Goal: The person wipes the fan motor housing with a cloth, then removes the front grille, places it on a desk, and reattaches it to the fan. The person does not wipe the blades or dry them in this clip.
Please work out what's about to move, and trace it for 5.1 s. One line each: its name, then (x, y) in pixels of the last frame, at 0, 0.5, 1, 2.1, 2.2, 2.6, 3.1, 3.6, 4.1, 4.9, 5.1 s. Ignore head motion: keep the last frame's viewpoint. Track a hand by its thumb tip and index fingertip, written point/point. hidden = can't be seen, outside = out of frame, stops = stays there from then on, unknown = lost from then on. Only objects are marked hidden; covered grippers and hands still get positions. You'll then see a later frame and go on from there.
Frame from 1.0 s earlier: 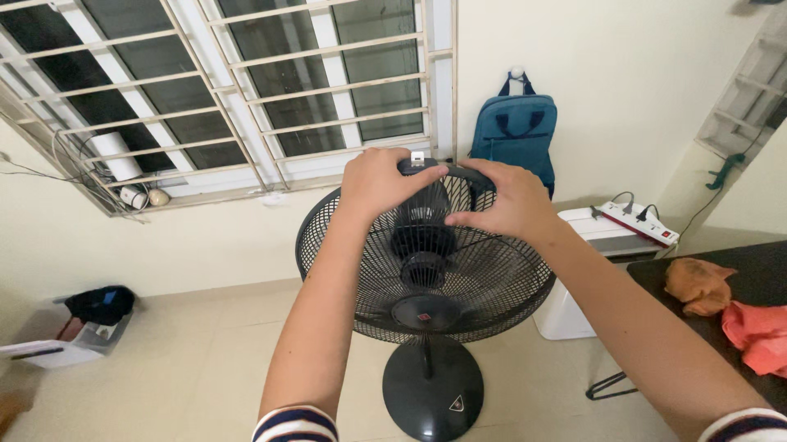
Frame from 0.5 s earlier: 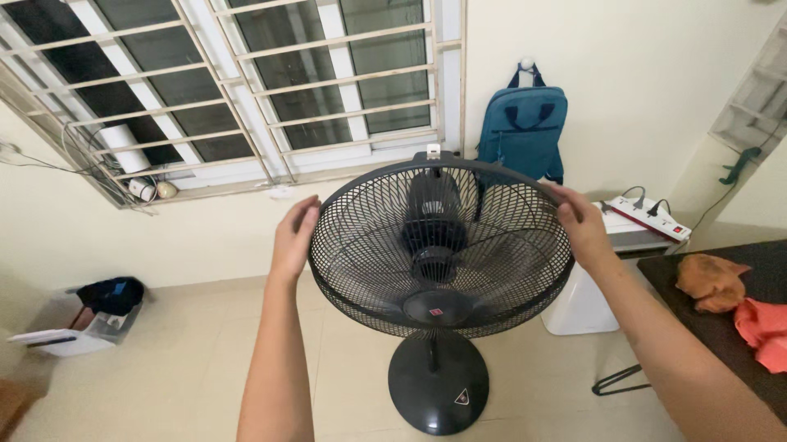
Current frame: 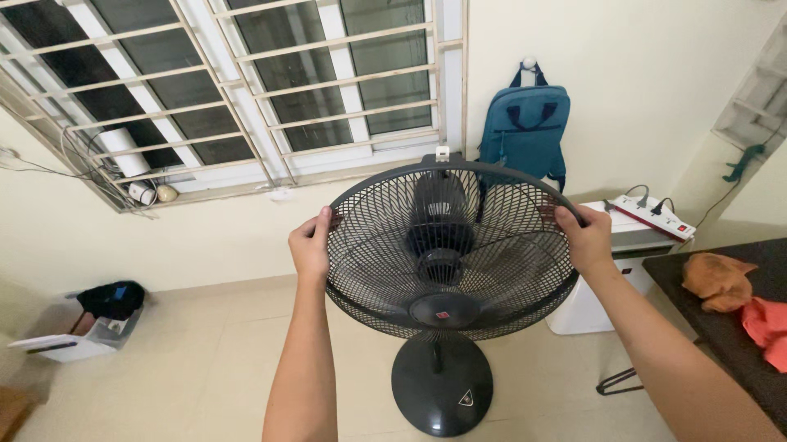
left hand: (326, 210)/(334, 217) (308, 226)/(331, 233) (311, 223)/(332, 233) (341, 200)/(343, 192) (379, 188)/(375, 174) (457, 134)/(445, 156) (450, 144)/(437, 163) (321, 301)/(346, 283) (401, 309)/(428, 288) (405, 293)/(429, 274) (403, 303)/(427, 283)
right hand: (559, 211)/(557, 214) (582, 215)/(570, 235) (579, 213)/(570, 238) (560, 210)/(558, 196) (533, 215)/(538, 187) (474, 229)/(478, 159) (468, 231)/(476, 168) (464, 226)/(470, 160) (467, 221)/(476, 152) (470, 236)/(478, 159) (468, 231)/(478, 157)

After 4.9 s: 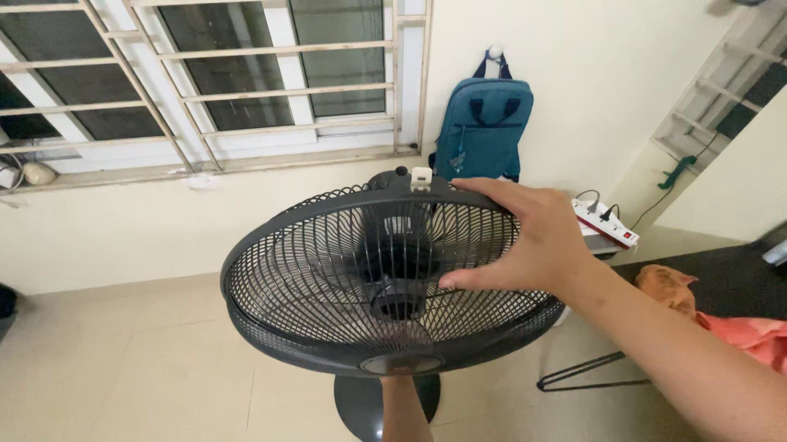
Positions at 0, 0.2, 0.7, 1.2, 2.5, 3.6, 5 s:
black round front fan grille: (396, 295) (394, 290) (397, 292) (412, 301) (421, 303) stops
black pedestal fan: (396, 307) (393, 304) (393, 308) (405, 319) (407, 329) (415, 340) (415, 340)
left hand: (356, 315)/(383, 291) (354, 327)/(381, 302) (252, 360)/(268, 325) (285, 281)/(234, 250) (283, 322)/(250, 271) outside/(207, 378) outside
right hand: (447, 284)/(460, 185) (445, 276)/(458, 181) (502, 253)/(521, 178) (497, 248)/(519, 204) (597, 323)/(597, 278) (701, 416)/(639, 338) outside/(641, 385)

